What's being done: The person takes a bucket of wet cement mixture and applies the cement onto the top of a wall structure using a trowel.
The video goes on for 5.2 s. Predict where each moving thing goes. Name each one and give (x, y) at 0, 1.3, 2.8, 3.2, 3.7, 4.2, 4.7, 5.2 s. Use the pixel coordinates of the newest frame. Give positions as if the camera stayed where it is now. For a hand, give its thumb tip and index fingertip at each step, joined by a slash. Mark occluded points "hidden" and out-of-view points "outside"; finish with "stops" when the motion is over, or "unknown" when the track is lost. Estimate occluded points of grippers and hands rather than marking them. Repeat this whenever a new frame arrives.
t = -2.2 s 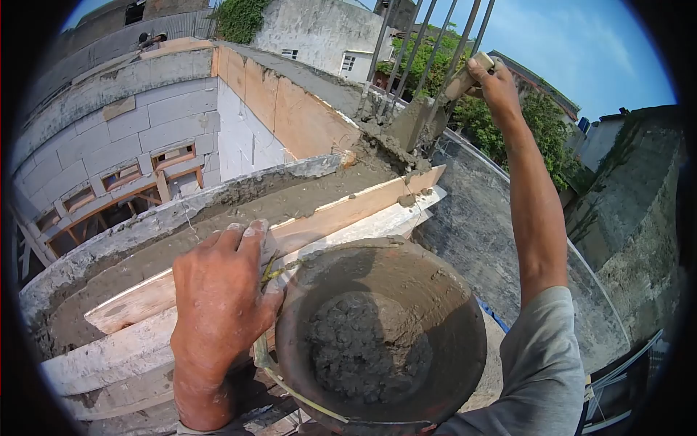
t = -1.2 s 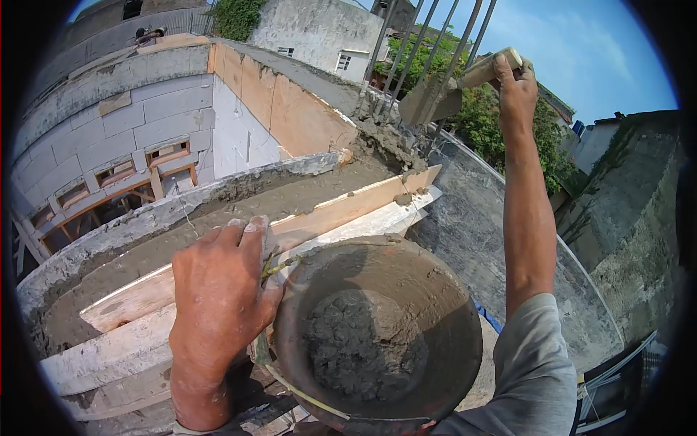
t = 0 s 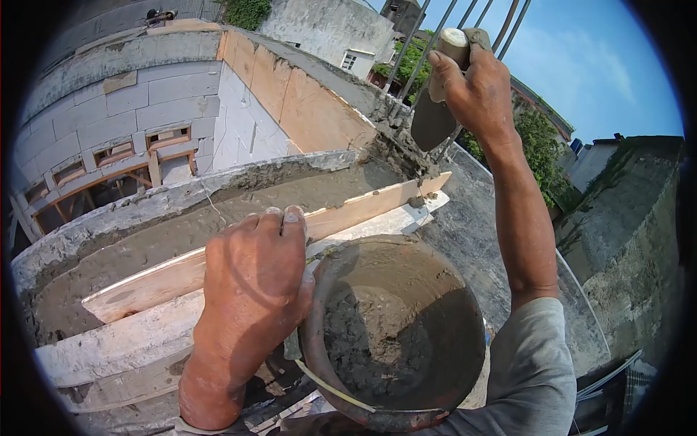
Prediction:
cement bucket with yellow handle: (392, 329) (400, 331) (410, 337) (409, 334) (410, 337) (409, 338) (408, 340) (401, 339)
wooden-handled trowel: (440, 100) (422, 121) (430, 119) (428, 115) (430, 123) (424, 127) (422, 120) (438, 114)
right hand: (429, 57)/(447, 61) (416, 87)/(435, 85) (445, 94)/(458, 93) (436, 90)/(454, 86) (440, 99)/(454, 96) (430, 109)/(442, 105) (431, 94)/(437, 90) (452, 67)/(450, 59)

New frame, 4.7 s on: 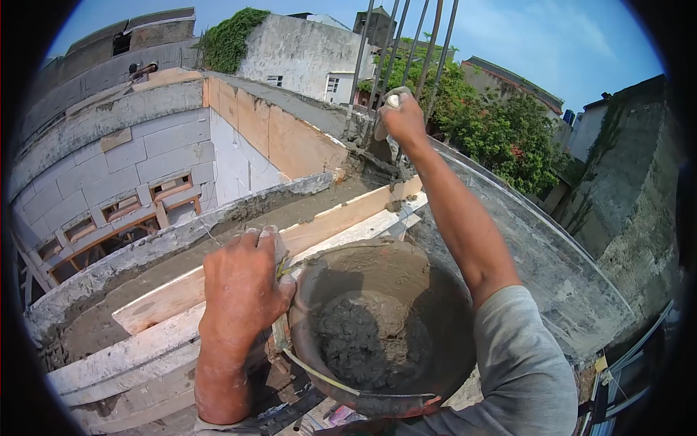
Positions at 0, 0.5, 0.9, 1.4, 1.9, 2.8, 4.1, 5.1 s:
cement bucket with yellow handle: (383, 327) (374, 324) (370, 322) (368, 321) (366, 318) (359, 315) (361, 320) (372, 321)
right hand: (383, 105)/(389, 100) (391, 77)/(387, 70) (382, 103)/(379, 98) (378, 101)/(375, 96) (376, 76)/(373, 78) (374, 79)/(369, 77) (371, 76)/(368, 75) (385, 86)/(382, 79)

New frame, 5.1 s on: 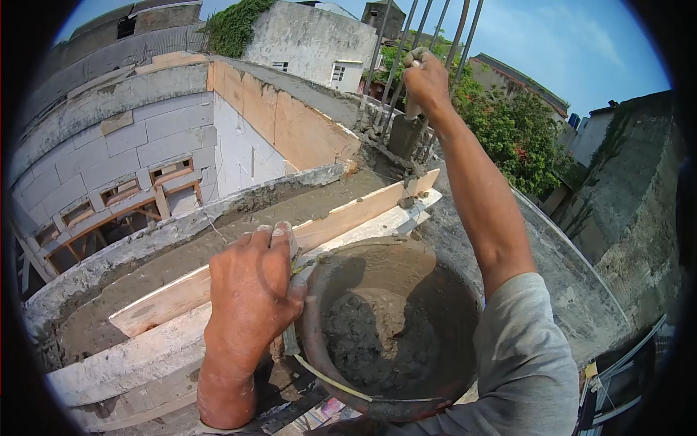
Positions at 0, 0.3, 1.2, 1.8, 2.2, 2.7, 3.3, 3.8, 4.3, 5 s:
cement bucket with yellow handle: (389, 326) (398, 326) (399, 323) (397, 331) (392, 334) (387, 340) (382, 339) (385, 341) (396, 340) (391, 333)
wooden-handled trowel: (409, 120) (413, 108) (403, 80) (474, 225) (437, 305) (435, 297) (407, 327) (418, 336) (480, 279) (426, 126)
left hand: (293, 286)/(283, 231) (294, 284)/(283, 228) (295, 285)/(280, 230) (296, 279)/(282, 230) (286, 280)/(280, 230) (289, 276)/(282, 236) (288, 270)/(282, 247) (293, 275)/(278, 251) (286, 280)/(280, 231) (292, 277)/(280, 233)
right hand: (406, 79)/(403, 71) (407, 52)/(409, 42) (391, 29)/(411, 27) (520, 131)/(528, 124) (477, 319)/(486, 293) (471, 313)/(472, 295) (450, 335)/(450, 323) (466, 347)/(471, 335) (522, 309)/(531, 295) (443, 125)/(443, 121)

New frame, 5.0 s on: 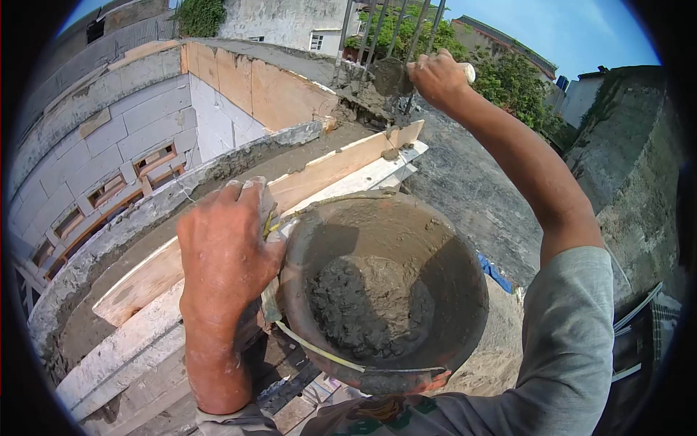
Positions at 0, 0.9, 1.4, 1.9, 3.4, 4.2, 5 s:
cement bucket with yellow handle: (382, 290) (377, 299) (368, 299) (374, 301) (385, 302) (382, 291) (390, 293)
wooden-handled trowel: (405, 75) (425, 251) (419, 292) (414, 295) (435, 62) (411, 56) (404, 73)
left hand: (271, 237)/(253, 190) (266, 231)/(255, 195) (267, 224)/(263, 180) (269, 226)/(269, 183) (272, 236)/(264, 188) stops
right hand: (424, 73)/(423, 69) (471, 259)/(467, 246) (469, 285)/(458, 277) (463, 302)/(459, 282) (466, 77)/(471, 75) (446, 65)/(447, 63) (427, 44)/(440, 43)

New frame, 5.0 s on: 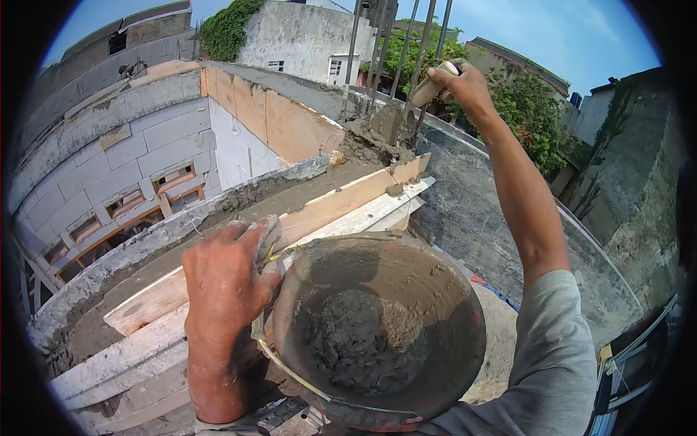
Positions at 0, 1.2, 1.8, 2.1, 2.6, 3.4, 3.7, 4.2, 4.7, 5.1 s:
cement bucket with yellow handle: (378, 330) (383, 330) (382, 328) (386, 327) (389, 325) (380, 336) (383, 331) (383, 331) (397, 362) (411, 380)
wooden-handled trowel: (407, 107) (426, 94) (415, 97) (424, 104) (454, 56) (416, 321) (418, 316) (417, 311) (418, 316) (424, 328)
left hand: (270, 273)/(263, 227) (266, 272)/(262, 225) (268, 274)/(261, 227) (267, 277)/(260, 228) (267, 274)/(259, 230) (268, 266)/(268, 224) (268, 270)/(269, 226) (283, 267)/(263, 217) (315, 390)/(294, 352) (363, 384)/(342, 354)
right hand: (428, 76)/(442, 73) (452, 56)/(463, 62) (428, 53)/(438, 50) (428, 68)/(434, 65) (495, 43)/(500, 50) (467, 335)/(480, 304) (462, 335)/(486, 306) (457, 327)/(464, 302) (456, 335)/(470, 306) (460, 359)/(476, 325)

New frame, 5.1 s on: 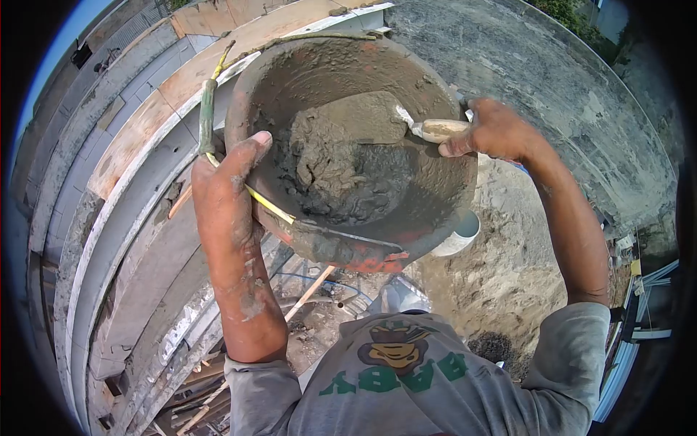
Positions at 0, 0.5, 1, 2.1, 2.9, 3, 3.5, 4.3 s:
cement bucket with yellow handle: (352, 150) (447, 251) (439, 274) (391, 272) (361, 267) (360, 268) (353, 267) (357, 255)
wooden-handled trowel: (392, 122) (450, 255) (460, 266) (423, 279) outside outside outside (473, 112)
left hand: (261, 134)/(256, 120) (422, 242)/(422, 217) (419, 277)/(420, 249) (358, 289)/(355, 277) (344, 292)/(333, 282) (346, 292)/(339, 287) (336, 290)/(337, 294) (341, 274)/(336, 261)
right hand: (446, 156)/(467, 124) (474, 283)/(485, 270) (478, 280)/(483, 267) (456, 309)/(456, 297) outside outside outside (512, 156)/(517, 147)

